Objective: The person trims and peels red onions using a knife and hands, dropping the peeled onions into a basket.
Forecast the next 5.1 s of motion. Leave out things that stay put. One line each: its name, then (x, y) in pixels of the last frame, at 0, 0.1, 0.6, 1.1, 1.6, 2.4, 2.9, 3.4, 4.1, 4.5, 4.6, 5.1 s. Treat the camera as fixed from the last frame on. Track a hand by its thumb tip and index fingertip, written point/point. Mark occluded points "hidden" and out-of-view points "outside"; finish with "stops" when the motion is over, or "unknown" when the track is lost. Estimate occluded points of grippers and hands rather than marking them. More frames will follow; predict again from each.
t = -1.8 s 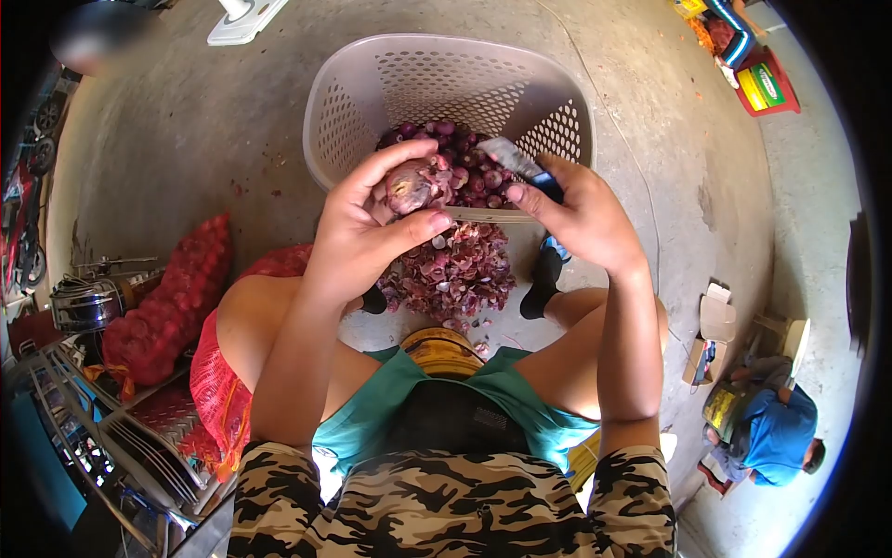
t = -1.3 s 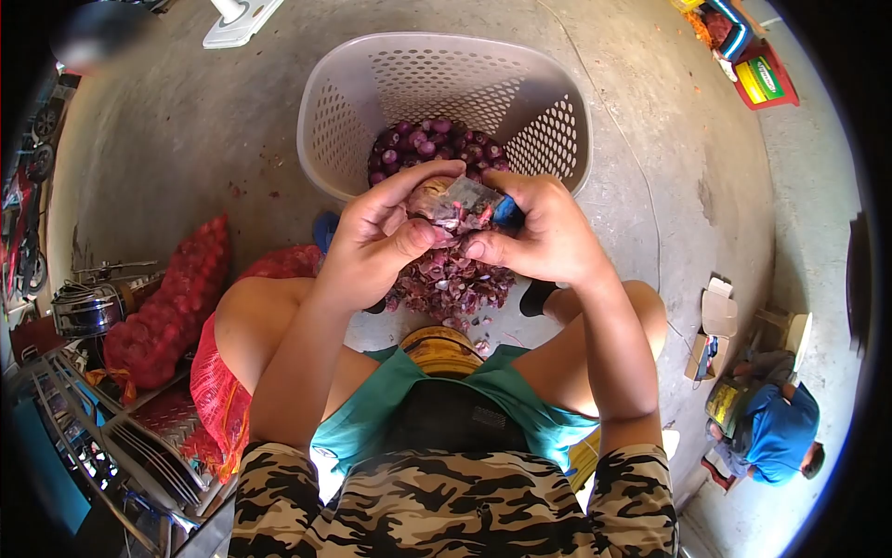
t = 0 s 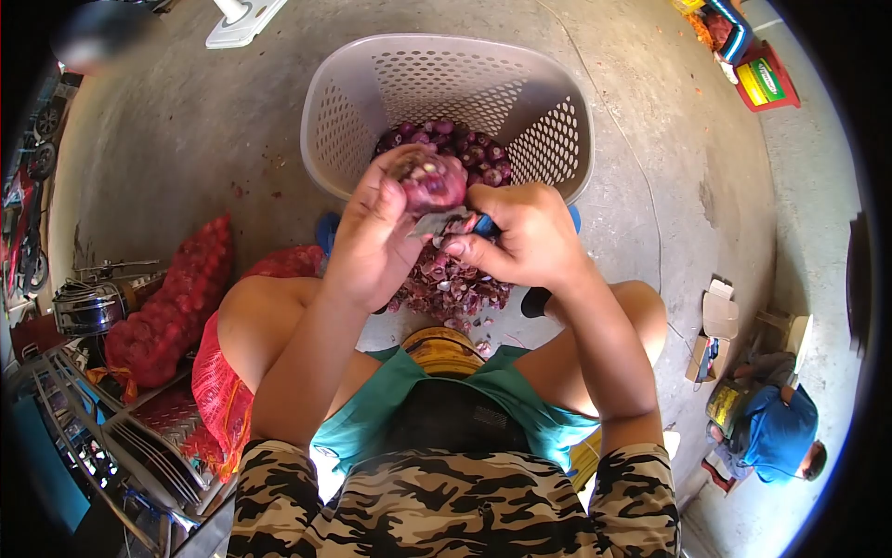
large red onion: (428, 181) (417, 172) (411, 165) (398, 163) (403, 171) (390, 169) (387, 169) (378, 163) (436, 206) (432, 191) (421, 181) (412, 167)
blue-handled knife: (471, 223) (460, 233) (461, 247) (479, 180) (466, 188) (438, 202) (436, 201) (434, 206) (486, 198) (471, 218) (463, 240) (458, 238)
left hand: (374, 177)/(426, 145) (352, 165)/(408, 143) (382, 173)/(400, 129) (402, 185)/(391, 135) (381, 173)/(390, 141) (342, 167)/(386, 145) (342, 169)/(392, 144) (327, 165)/(362, 140) (421, 194)/(435, 160) (392, 176)/(421, 152) (375, 163)/(404, 145) (378, 165)/(396, 134)
right hand: (443, 250)/(484, 225) (439, 265)/(477, 232) (459, 257)/(473, 239) (495, 206)/(513, 203) (478, 215)/(494, 207) (440, 229)/(457, 217) (438, 231)/(454, 217) (445, 233)/(457, 218) (460, 225)/(502, 213) (459, 242)/(501, 227) (452, 254)/(490, 235) (460, 256)/(478, 239)

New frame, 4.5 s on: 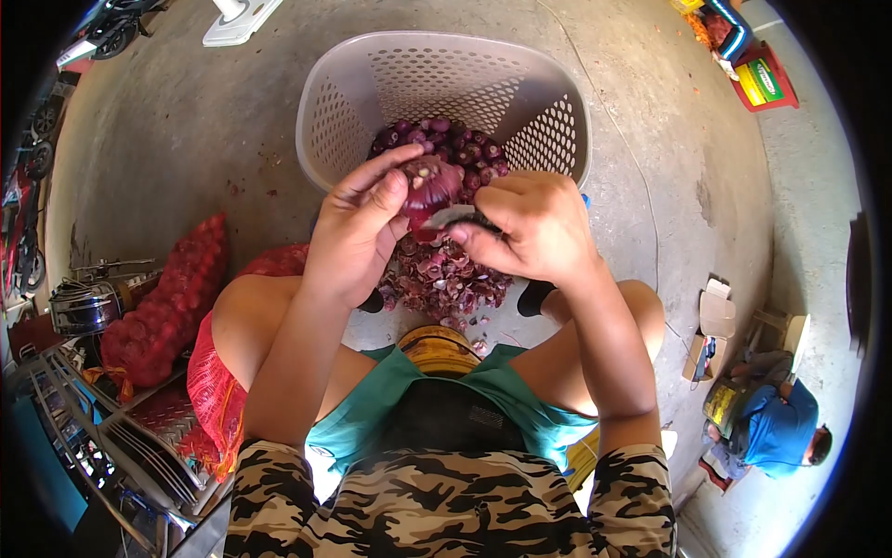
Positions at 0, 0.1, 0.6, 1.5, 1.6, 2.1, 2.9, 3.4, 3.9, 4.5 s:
large red onion: (428, 187) (416, 177) (407, 163) (422, 187) (424, 188) (412, 184) (415, 185) (421, 194) (416, 187) (416, 186)
blue-handled knife: (467, 215) (459, 237) (454, 235) (475, 200) (478, 199) (458, 208) (462, 207) (458, 225) (460, 245) (453, 223)
left hand: (387, 172)/(417, 148) (370, 159)/(400, 141) (373, 160)/(392, 130) (401, 190)/(411, 161) (402, 191)/(411, 165) (379, 178)/(396, 160) (390, 171)/(412, 153) (401, 179)/(432, 171) (384, 166)/(427, 166) (379, 166)/(431, 165)
right hand: (455, 239)/(497, 224) (448, 251)/(487, 232) (456, 254)/(475, 236) (442, 232)/(488, 212) (445, 231)/(490, 211) (435, 223)/(467, 207) (442, 246)/(481, 208) (450, 243)/(476, 224) (447, 275)/(485, 238) (442, 251)/(482, 214)

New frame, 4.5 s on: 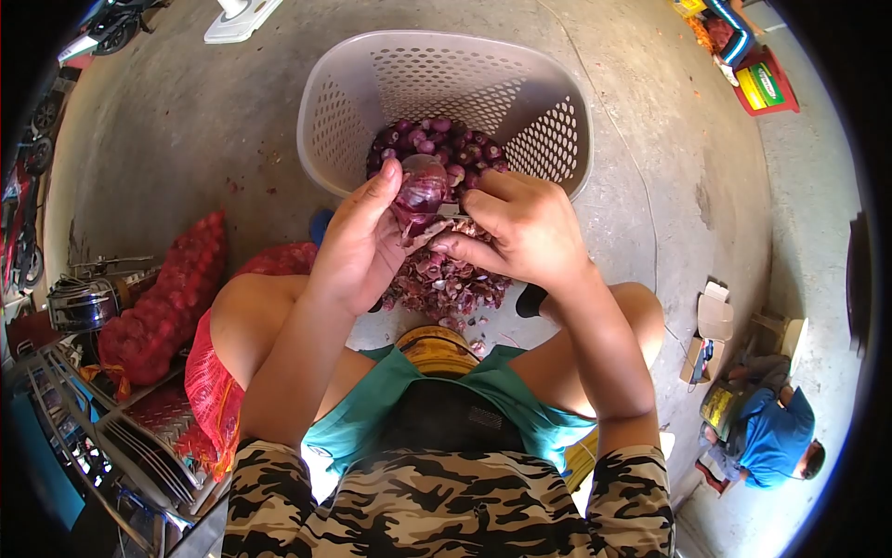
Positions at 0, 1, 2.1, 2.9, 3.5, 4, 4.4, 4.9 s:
large red onion: (421, 186) (428, 190) (440, 210) (432, 203) (424, 196) (424, 186) (437, 196) (423, 189)
blue-handled knife: (457, 223) (480, 203) (493, 209) (473, 209) (460, 210) (461, 233) (481, 206) (454, 208)
left hand: (384, 165)/(435, 165) (389, 163)/(442, 170) (400, 171)/(454, 189) (390, 170)/(436, 189) (385, 168)/(432, 179) (379, 165)/(434, 169) (395, 171)/(442, 182) (384, 167)/(427, 177)
right hand: (446, 251)/(486, 214) (456, 233)/(495, 209) (463, 238)/(505, 214) (450, 223)/(495, 212) (449, 220)/(484, 214) (448, 253)/(484, 231) (453, 231)/(496, 211) (446, 221)/(481, 216)

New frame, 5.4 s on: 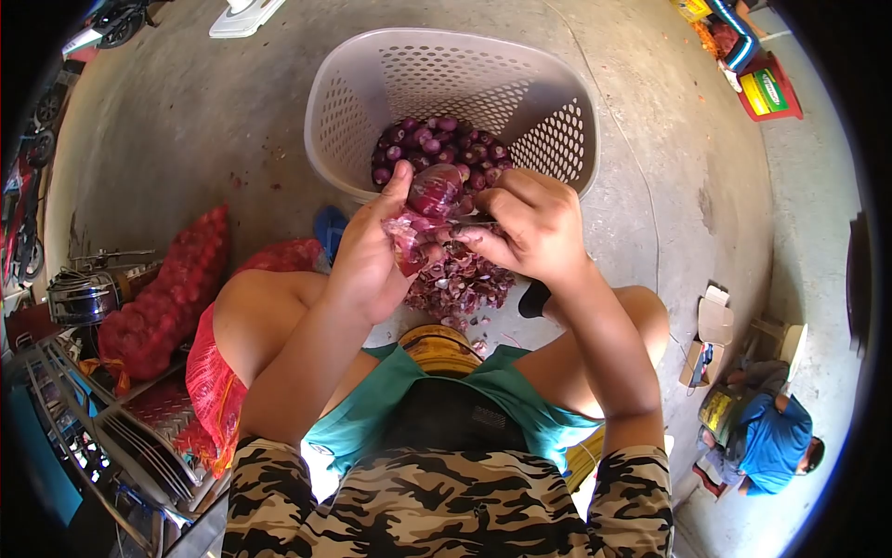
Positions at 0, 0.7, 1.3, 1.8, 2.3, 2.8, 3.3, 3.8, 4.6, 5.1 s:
large red onion: (435, 190) (438, 187) (445, 194) (442, 193) (442, 183) (445, 192) (441, 196) (416, 179) (437, 197) (440, 194)
blue-handled knife: (477, 223) (461, 225) (487, 216) (469, 233) (493, 206) (498, 213) (472, 230) (473, 219) (480, 211) (490, 195)
left hand: (396, 168)/(446, 176) (395, 166)/(443, 177) (397, 170)/(447, 181) (397, 173)/(449, 176) (398, 165)/(453, 171) (420, 182)/(457, 174) (412, 177)/(448, 177) (406, 172)/(407, 156) (473, 235)/(424, 176) (464, 223)/(428, 170)
right hand: (456, 236)/(495, 216) (457, 237)/(486, 227) (461, 237)/(503, 215) (463, 245)/(493, 231) (465, 241)/(507, 211) (471, 229)/(508, 216) (462, 244)/(494, 234) (464, 239)/(491, 228) (475, 202)/(473, 165) (478, 195)/(481, 178)

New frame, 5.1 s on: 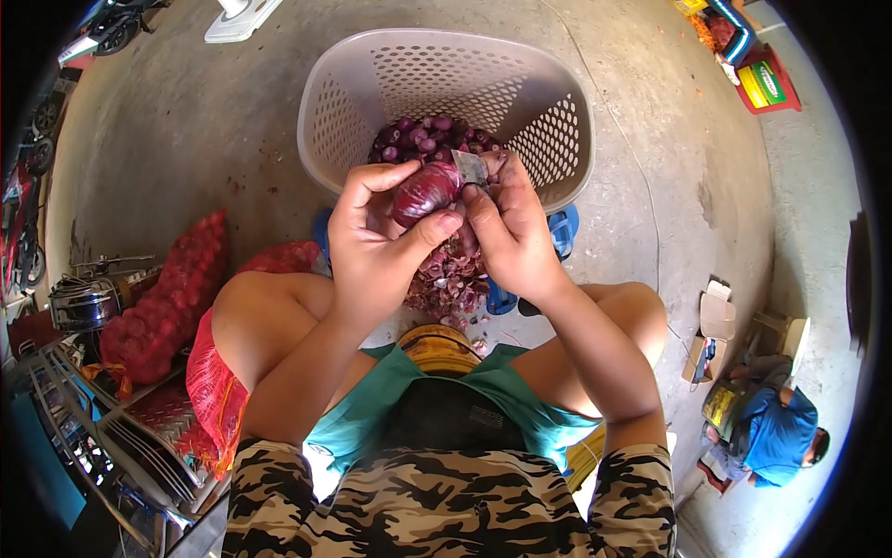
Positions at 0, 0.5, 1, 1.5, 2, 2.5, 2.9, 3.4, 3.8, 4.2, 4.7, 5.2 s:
large red onion: (425, 193) (432, 194) (406, 183) (406, 175) (399, 168) (418, 121) hidden hidden hidden hidden hidden hidden
blue-handled knife: (478, 193) (496, 171) (485, 186) (499, 173) (464, 238) (465, 224) (464, 237) (458, 225) stops
left hand: (450, 221)/(412, 169) (441, 209)/(426, 162) (416, 183)/(418, 148) (400, 172)/(404, 143) (370, 157)/(395, 131) (360, 148)/(395, 123) (207, 254)/(216, 209) (253, 410)/(253, 412) (252, 362)/(233, 343) (256, 364)/(241, 347) (254, 357)/(242, 347) (257, 334)/(247, 326)
right hand: (465, 193)/(468, 176) (488, 174)/(480, 151) (483, 196)/(469, 173) (496, 194)/(490, 172) (480, 255)/(484, 240) (484, 240)/(484, 226) (487, 241)/(485, 236) (494, 240)/(484, 230) (490, 240)/(478, 230) (486, 242)/(483, 229) (479, 243)/(480, 226) (473, 250)/(473, 227)

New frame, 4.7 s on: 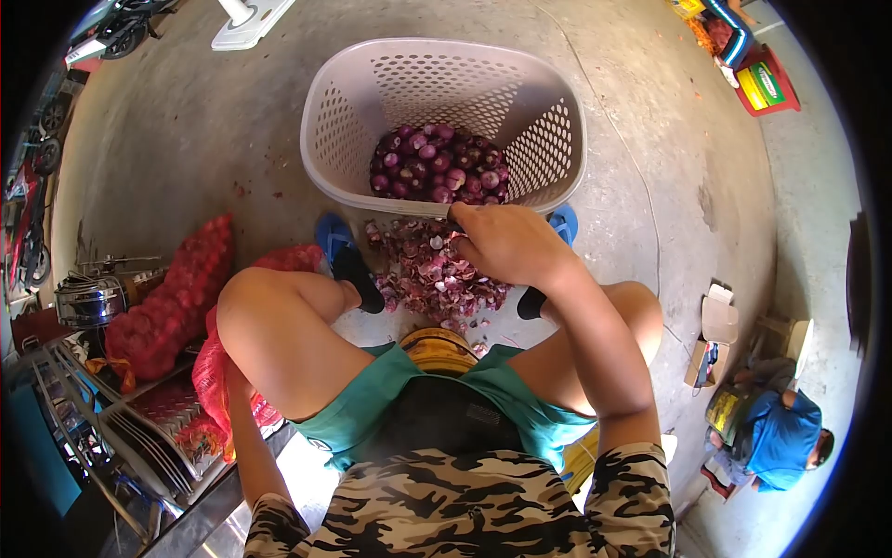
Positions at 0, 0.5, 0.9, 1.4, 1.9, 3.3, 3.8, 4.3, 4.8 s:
blue-handled knife: (452, 220) (448, 223) (447, 222) (453, 218) (461, 218) (451, 209) (454, 200) (466, 211) (485, 231)
small red onion: hidden hidden hidden hidden (385, 261) (422, 224) (422, 213) (411, 211) (397, 191)
left hand: (256, 355)/(245, 344) (260, 331)/(250, 324) (284, 324)/(273, 318) (223, 387)/(224, 379) (394, 274)/(399, 268) (428, 249)/(434, 202) (408, 218)/(430, 185) (401, 206)/(417, 180) (388, 190)/(403, 164)
right hand: (469, 239)/(471, 224) (463, 246)/(464, 225) (463, 246)/(465, 222) (469, 244)/(471, 222) (463, 245)/(475, 216) (436, 236)/(465, 224) (452, 219)/(431, 220) (436, 235)/(443, 194) (464, 266)/(470, 247)

